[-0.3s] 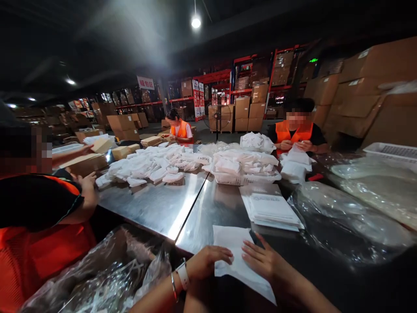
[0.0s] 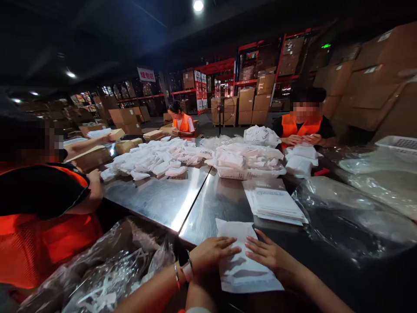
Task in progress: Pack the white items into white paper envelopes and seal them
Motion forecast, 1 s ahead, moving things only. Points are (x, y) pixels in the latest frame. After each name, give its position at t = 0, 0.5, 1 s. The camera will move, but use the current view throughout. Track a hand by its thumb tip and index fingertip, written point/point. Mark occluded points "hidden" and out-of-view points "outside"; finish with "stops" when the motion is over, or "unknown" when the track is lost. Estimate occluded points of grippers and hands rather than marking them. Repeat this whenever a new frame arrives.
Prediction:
white paper envelope with black logo: (244, 256) (238, 241) (240, 243)
left hand: (231, 263)/(241, 251) (223, 261)/(230, 256) (217, 234)/(219, 247)
right hand: (258, 263)/(244, 256) (263, 264)/(256, 262) (259, 244)/(264, 260)

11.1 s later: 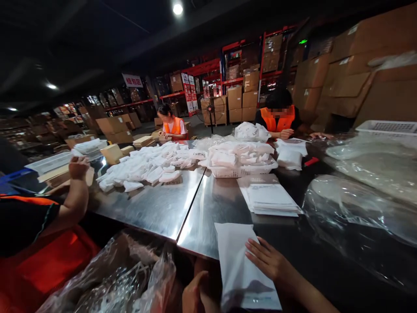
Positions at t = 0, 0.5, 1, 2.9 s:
white paper envelope with black logo: (243, 265) (247, 269) (256, 243) (250, 247)
left hand: (199, 283)/(208, 272) (231, 281)/(241, 277) (236, 232)/(242, 241) (219, 242)/(226, 243)
right hand: (257, 261)/(244, 253) (274, 290)/(259, 279) (281, 225)/(270, 233) (270, 242)/(270, 250)

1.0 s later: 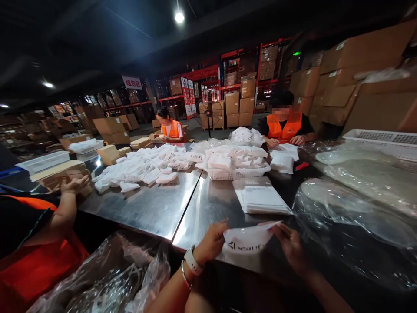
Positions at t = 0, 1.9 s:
left hand: (230, 231)/(235, 239) (213, 242)/(220, 243)
right hand: (272, 224)/(262, 232) (263, 242)/(262, 250)

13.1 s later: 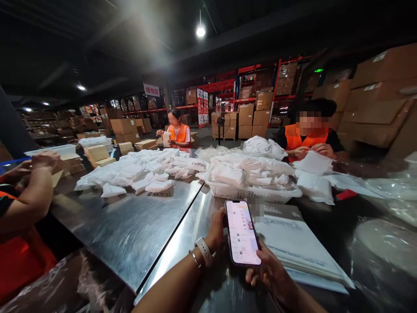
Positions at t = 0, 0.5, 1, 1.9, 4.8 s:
smartphone: (243, 232) (242, 233) (243, 233) (244, 234) (279, 275)
right hand: (254, 247)/(245, 237) (255, 248)/(245, 239) (260, 245)/(246, 235) (260, 245)/(243, 238) (294, 251)/(296, 269)

